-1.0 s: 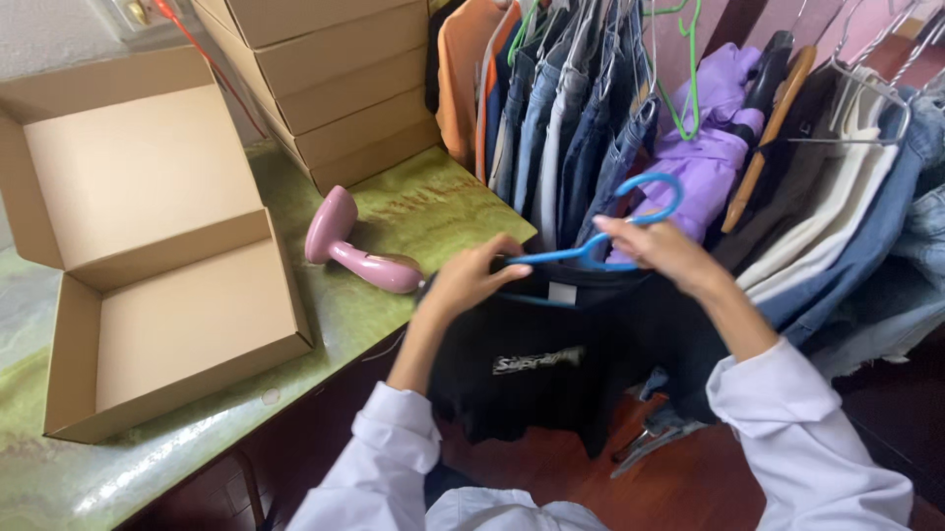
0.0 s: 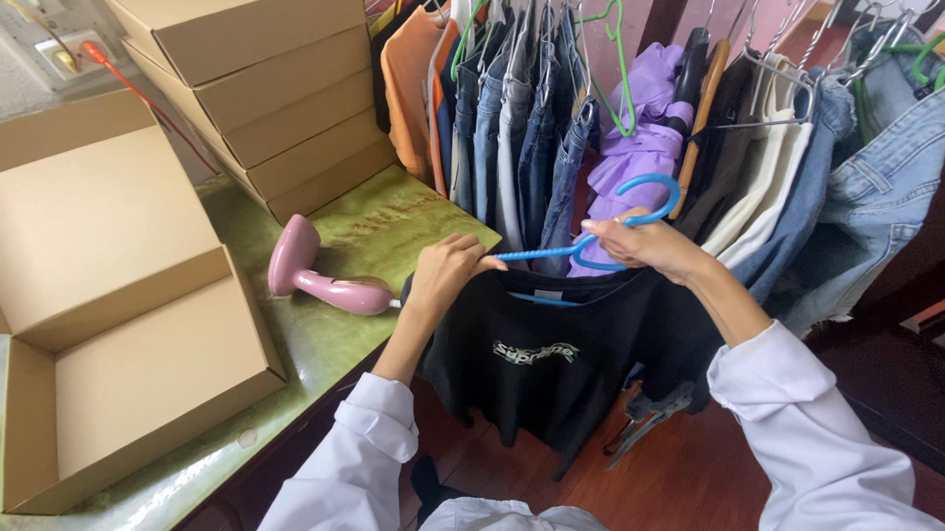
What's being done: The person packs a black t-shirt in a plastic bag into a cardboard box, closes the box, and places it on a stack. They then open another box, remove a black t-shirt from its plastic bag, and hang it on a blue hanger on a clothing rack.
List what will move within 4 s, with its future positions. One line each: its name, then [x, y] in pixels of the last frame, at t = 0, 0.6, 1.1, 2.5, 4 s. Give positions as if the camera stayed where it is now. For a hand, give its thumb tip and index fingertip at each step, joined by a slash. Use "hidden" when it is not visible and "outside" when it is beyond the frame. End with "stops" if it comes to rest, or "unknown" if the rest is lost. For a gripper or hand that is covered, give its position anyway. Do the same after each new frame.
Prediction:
black t-shirt: [543, 354] [471, 335] [485, 349] [600, 314] [592, 191]
blue plastic hanger: [588, 248] [463, 219] [512, 252] [633, 176] [623, 65]
green plastic hanger: [607, 66] [607, 66] [607, 66] [607, 66] [618, 8]
left hand: [509, 271]/[483, 267] [409, 216]/[390, 256] [456, 246]/[430, 278] [584, 165]/[594, 148] [625, 32]/[622, 40]
right hand: [581, 228]/[625, 257] [612, 269]/[626, 247] [539, 266]/[532, 241] [623, 192]/[624, 168] [622, 65]/[618, 64]

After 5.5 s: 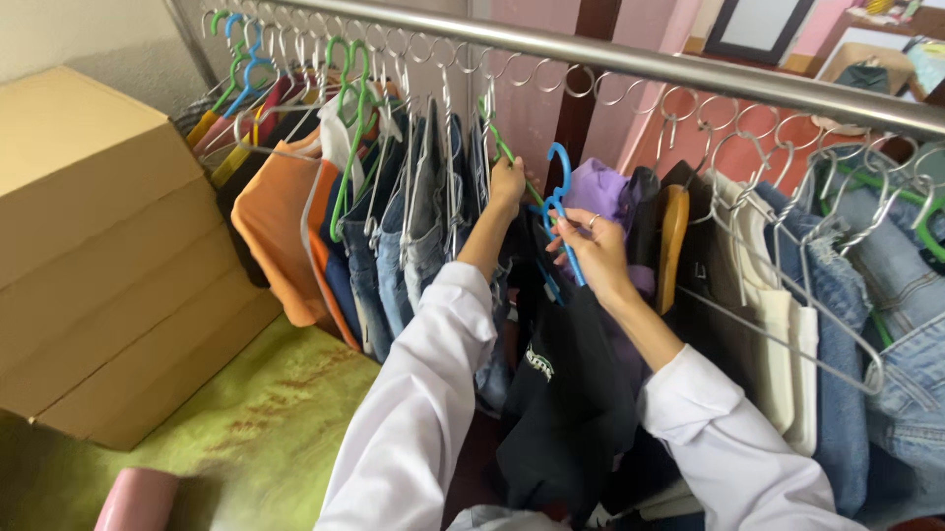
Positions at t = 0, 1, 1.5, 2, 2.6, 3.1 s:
black t-shirt: [561, 386] [586, 422] [531, 330] [531, 328] [531, 328] [516, 301]
blue plastic hanger: [561, 229] [573, 257] [553, 166] [543, 154] [542, 156] [535, 165]
green plastic hanger: [505, 153] [493, 224] [509, 227] [509, 225] [508, 224] [476, 299]
left hand: [523, 150]/[532, 159] [513, 173]/[520, 177] [517, 189]/[515, 195] [515, 188]/[515, 195] [517, 184]/[519, 194] [478, 241]/[488, 250]
right hand: [561, 221]/[554, 216] [575, 251]/[565, 245] [552, 170]/[544, 164] [543, 166]/[531, 161] [532, 184]/[544, 162] [491, 289]/[499, 251]

